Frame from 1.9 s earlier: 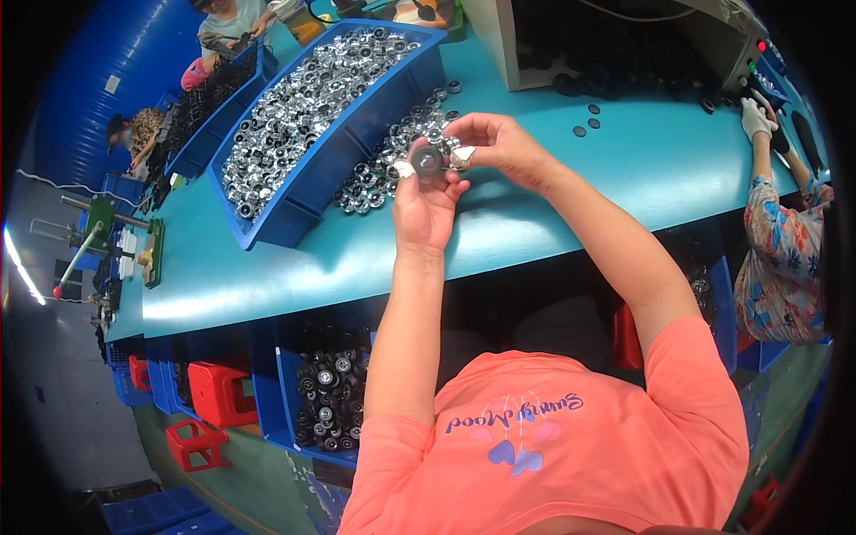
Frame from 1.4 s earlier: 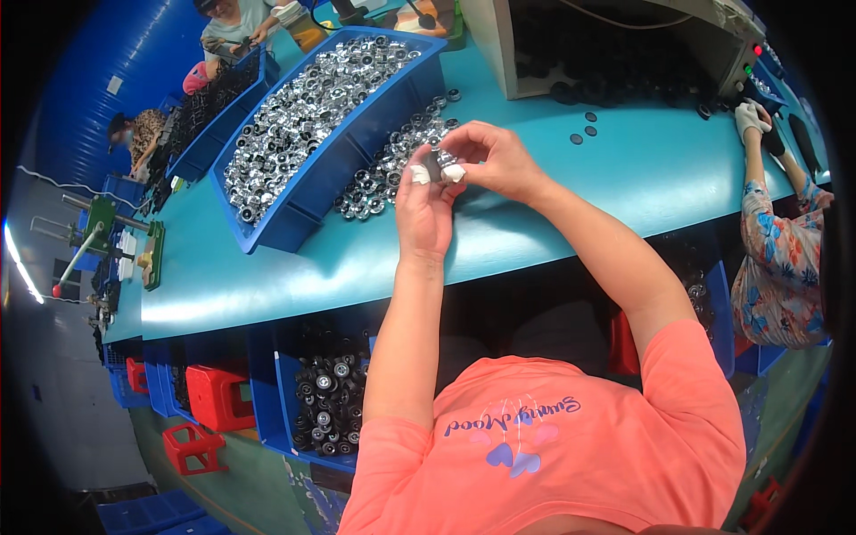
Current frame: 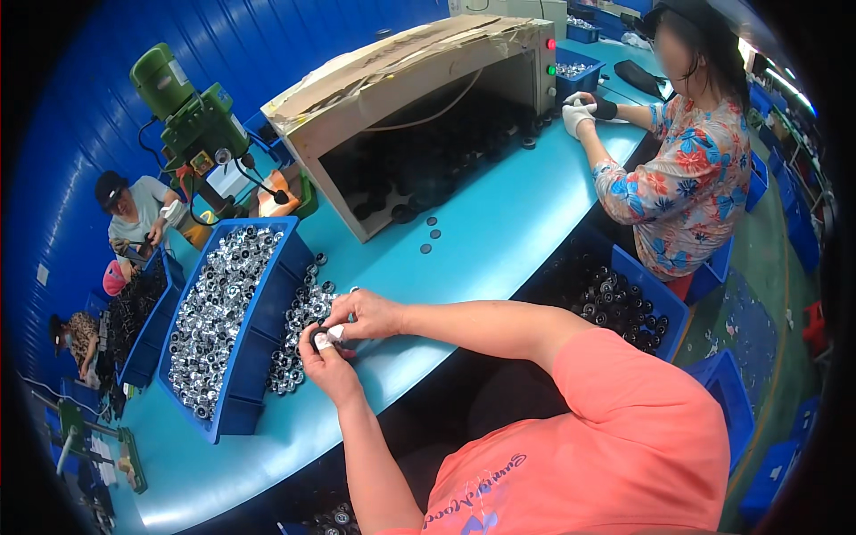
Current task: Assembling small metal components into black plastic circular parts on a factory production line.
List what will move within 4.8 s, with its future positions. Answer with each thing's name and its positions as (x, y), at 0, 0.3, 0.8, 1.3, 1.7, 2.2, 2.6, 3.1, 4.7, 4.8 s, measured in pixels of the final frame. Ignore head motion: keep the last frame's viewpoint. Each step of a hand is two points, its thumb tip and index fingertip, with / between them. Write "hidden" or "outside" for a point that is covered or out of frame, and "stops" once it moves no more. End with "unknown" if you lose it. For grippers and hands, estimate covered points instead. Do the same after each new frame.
black rubber tire: (318, 338) (326, 333) (327, 334) (337, 328) (338, 328) (338, 327) (338, 326) (333, 331) hidden hidden
left hand: (321, 334)/(319, 324) (326, 332)/(325, 321) (330, 328)/(326, 320) (351, 326)/(324, 310) (354, 324)/(327, 309) (354, 324)/(331, 310) (355, 322)/(336, 310) (348, 323)/(329, 316) (425, 336)/(427, 323) (424, 336)/(427, 322)
right hand: (335, 337)/(329, 331) (334, 328)/(331, 325) (337, 326)/(342, 324) (339, 314)/(343, 321) (339, 325)/(336, 322) (340, 323)/(338, 323) (345, 325)/(341, 323) (342, 313)/(338, 320) (339, 149)/(342, 133) (337, 157)/(338, 142)

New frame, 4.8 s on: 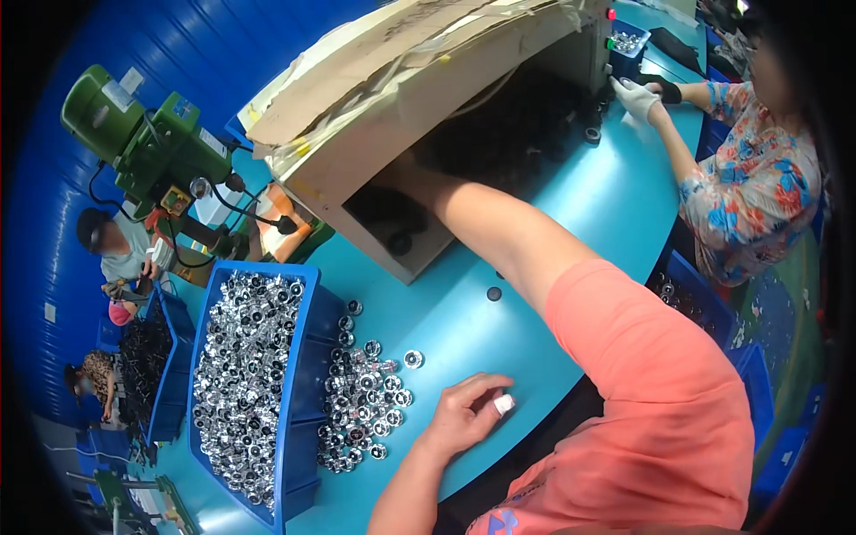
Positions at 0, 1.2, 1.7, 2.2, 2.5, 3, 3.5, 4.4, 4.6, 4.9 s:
black rubber tire: hidden hidden hidden (422, 284) (422, 281) (422, 281) (420, 281) (420, 270) (398, 287) (373, 360)
left hand: (506, 402)/(508, 385) (500, 391)/(506, 377) (500, 391)/(506, 378) (497, 388)/(503, 376) (497, 385)/(502, 375) (498, 384)/(503, 372) (495, 384)/(503, 370) (476, 372)/(480, 358) (407, 359)/(400, 333) (379, 356)/(365, 331)
right hand: (350, 167)/(348, 146) (398, 185)/(396, 152) (397, 204)/(391, 198) (425, 305)/(415, 280) (424, 301)/(415, 274) (425, 300)/(414, 272) (424, 299)/(413, 272) (426, 289)/(411, 266) (409, 305)/(383, 280) (402, 370)/(359, 353)

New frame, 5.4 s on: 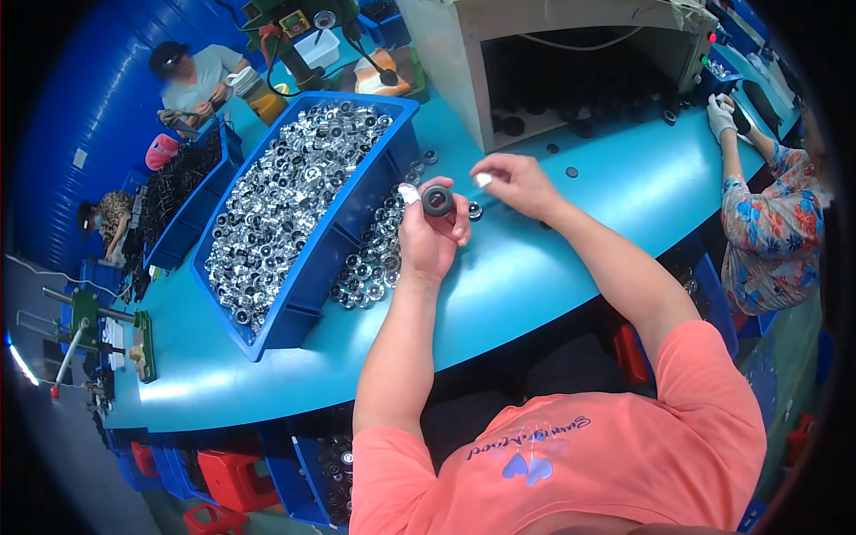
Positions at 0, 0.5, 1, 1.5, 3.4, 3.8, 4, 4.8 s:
black rubber tire: (437, 201) (438, 202) (438, 200) (440, 197) (456, 200) (456, 200) (456, 201) (453, 189)
chrome wheel hub: (473, 210) (479, 197) (482, 173) (483, 170) (476, 186) stops
left hand: (403, 188)/(447, 184) (413, 192)/(448, 184) (407, 189)/(445, 177) (413, 187)/(449, 173) (471, 213)/(456, 184) (469, 214)/(456, 185) (469, 215)/(456, 185) (463, 196)/(454, 170)
right hand: (482, 183)/(476, 173) (476, 212)/(470, 195) (480, 188)/(471, 171) (481, 183)/(472, 165) (486, 197)/(472, 179) (486, 199)/(470, 180) (485, 200)/(470, 182) (476, 200)/(470, 178)

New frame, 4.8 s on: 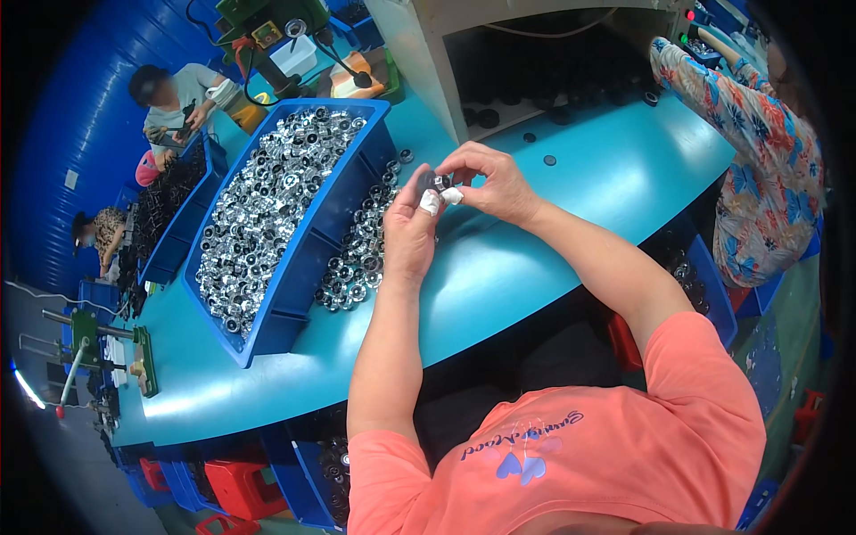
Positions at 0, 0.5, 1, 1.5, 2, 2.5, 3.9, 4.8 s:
black rubber tire: (427, 186) (428, 187) (423, 193) (418, 198) (428, 193) (438, 196) (444, 201) (430, 200)
left hand: (436, 192)/(427, 167) (434, 191)/(433, 169) (426, 190)/(429, 174) (425, 197)/(424, 182) (435, 197)/(429, 173) (452, 211)/(433, 172) (454, 213)/(435, 175) (454, 205)/(436, 174)
right hand: (450, 195)/(442, 174) (449, 198)/(440, 181) (448, 194)/(432, 173) (444, 206)/(429, 192) (447, 194)/(437, 182) (442, 195)/(436, 185) (447, 198)/(439, 189) (443, 189)/(427, 178)

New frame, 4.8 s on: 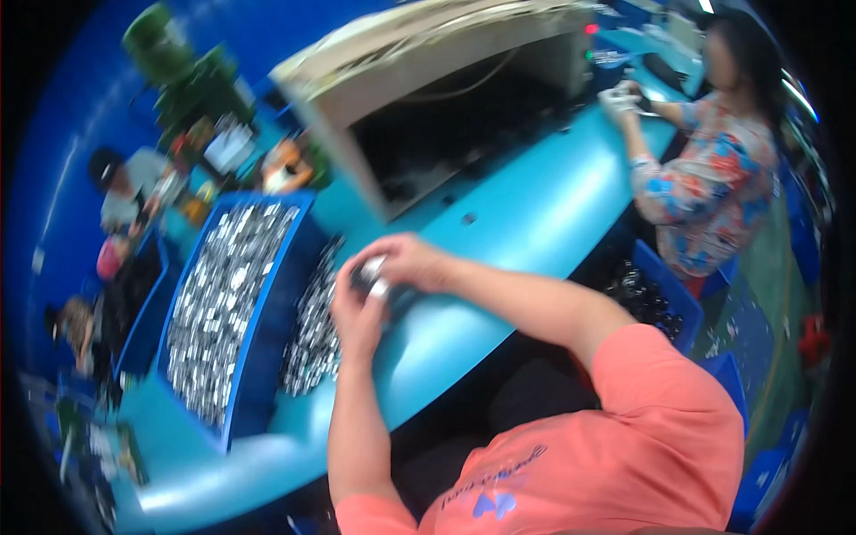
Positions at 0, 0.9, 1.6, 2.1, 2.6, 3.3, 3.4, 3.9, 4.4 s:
black rubber tire: (410, 186) (410, 186) (410, 186) (410, 186) (406, 197) (400, 216) (378, 259) (333, 323) (331, 326)
left hand: (387, 279)/(367, 252) (386, 284)/(366, 262) (385, 285)/(365, 262) (387, 283)/(368, 261) (384, 286)/(360, 268) (336, 523)/(308, 511) (335, 470)/(313, 450) (308, 324)/(328, 303) (303, 326)/(323, 303)
right hand: (375, 265)/(360, 255) (372, 276)/(356, 267) (371, 276)/(357, 266) (370, 274)/(357, 267) (411, 193)/(408, 188) (408, 235)/(400, 206) (396, 274)/(379, 242) (355, 295)/(336, 279) (369, 300)/(357, 284)

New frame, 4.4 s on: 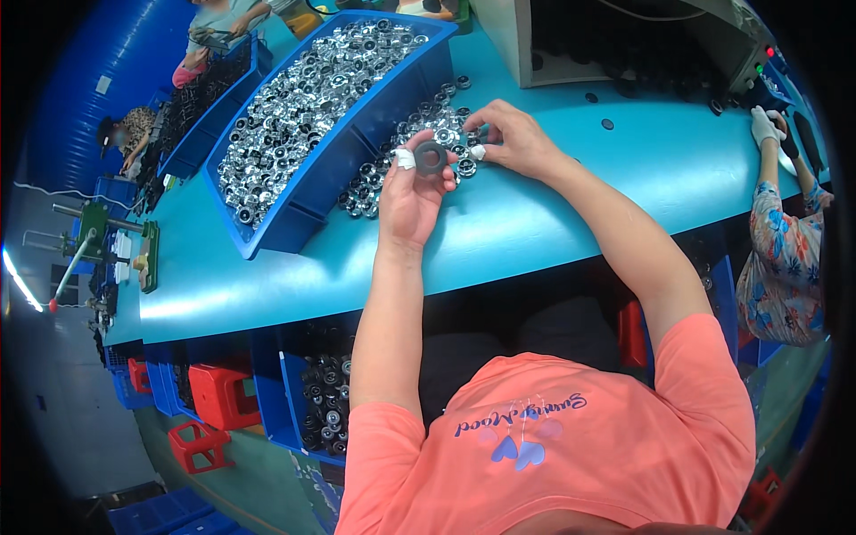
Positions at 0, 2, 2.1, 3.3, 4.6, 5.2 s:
black rubber tire: (429, 158) (439, 161) (440, 163) (438, 160) (454, 162) (454, 162)
chrome wheel hub: (473, 139) (455, 160) (455, 161) hidden (455, 162) (452, 164)
left hand: (398, 147)/(430, 132) (430, 157)/(435, 142) (436, 158)/(438, 143) (443, 158)/(442, 140) (464, 178)/(448, 137) (467, 175)/(448, 140)
right hand: (478, 152)/(472, 130) (463, 174)/(458, 152) (462, 174)/(457, 152) (459, 167)/(447, 156) (462, 165)/(455, 160) (459, 164)/(455, 160)

